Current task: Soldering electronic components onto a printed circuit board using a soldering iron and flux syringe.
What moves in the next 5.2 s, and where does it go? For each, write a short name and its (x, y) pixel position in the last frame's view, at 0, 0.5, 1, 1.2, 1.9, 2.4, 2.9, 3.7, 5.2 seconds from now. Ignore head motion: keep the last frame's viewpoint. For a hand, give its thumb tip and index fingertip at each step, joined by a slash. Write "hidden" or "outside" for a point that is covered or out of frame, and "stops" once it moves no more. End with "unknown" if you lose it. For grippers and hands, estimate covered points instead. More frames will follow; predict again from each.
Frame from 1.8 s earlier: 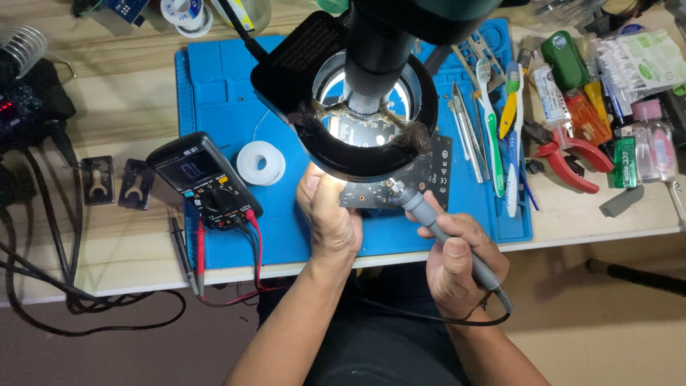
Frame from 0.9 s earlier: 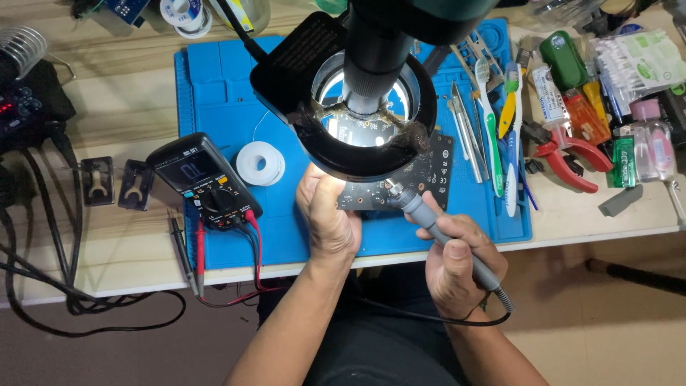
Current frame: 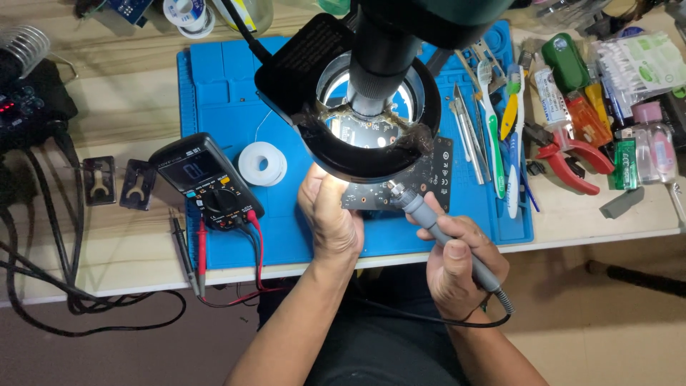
grey soldering iron: (434, 223) (434, 223) (434, 224) (434, 223) (434, 213) (475, 216) (530, 209) (498, 247) (417, 223)
black printed circuit board: (396, 172) (395, 173) (397, 172) (397, 172) (393, 181) (423, 201) (467, 202) (452, 213) (393, 204)
left hand: (347, 176)/(352, 169) (347, 173)/(349, 176) (347, 171)/(348, 173) (348, 173)/(352, 169) (352, 184)/(353, 177) (371, 205)/(396, 183) (444, 207)/(437, 182) (427, 195)/(425, 175) (355, 204)/(353, 192)
right hand: (454, 243)/(441, 221) (454, 241)/(440, 221) (453, 241)/(440, 221) (454, 241)/(442, 221) (416, 264)/(426, 227) (431, 241)/(448, 237) (482, 251)/(518, 260) (471, 247)/(499, 227) (388, 254)/(386, 245)

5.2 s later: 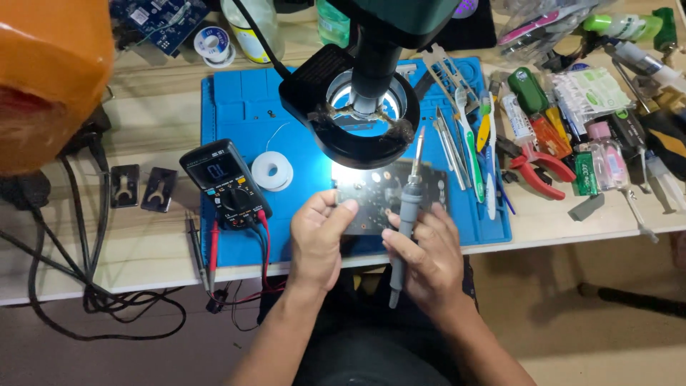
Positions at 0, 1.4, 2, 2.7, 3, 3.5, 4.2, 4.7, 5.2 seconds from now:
grey soldering iron: (408, 212) (404, 181) (408, 185) (403, 195) stops
black printed circuit board: (388, 199) (379, 181) (381, 183) (377, 190) stops
left hand: (355, 201)/(353, 192) (363, 214)/(329, 197) (356, 213)/(333, 202) (332, 241)/(308, 222) (375, 149)/(323, 87) (381, 119)/(363, 83) stops
right hand: (384, 241)/(382, 231) (385, 212)/(386, 190) (404, 219)/(388, 194) (393, 222)/(383, 206) stops

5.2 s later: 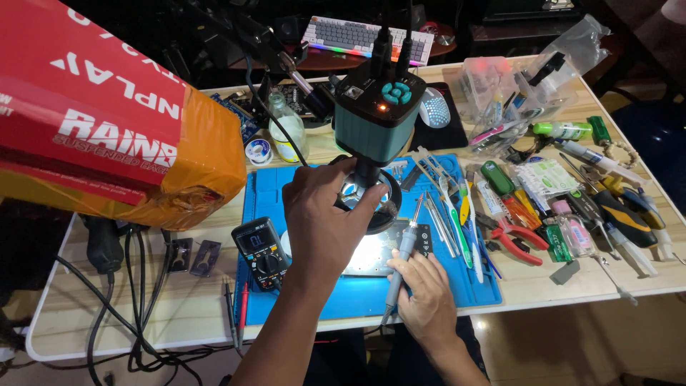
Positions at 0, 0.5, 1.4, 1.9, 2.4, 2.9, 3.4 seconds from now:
grey soldering iron: (405, 251) (405, 251) (410, 261) (419, 285) (404, 286) stops
left hand: (379, 188)/(367, 169) (373, 199)/(336, 157) (349, 264)/(338, 240) (349, 277)/(332, 240) (352, 275)/(341, 250) (351, 274)/(339, 251) (347, 268)/(333, 239)
right hand: (394, 276)/(388, 261) (394, 275)/(389, 260) (391, 280)/(393, 269) (428, 318)/(420, 300) (419, 308)/(408, 288) (410, 310)/(398, 290) (409, 305)/(400, 288)

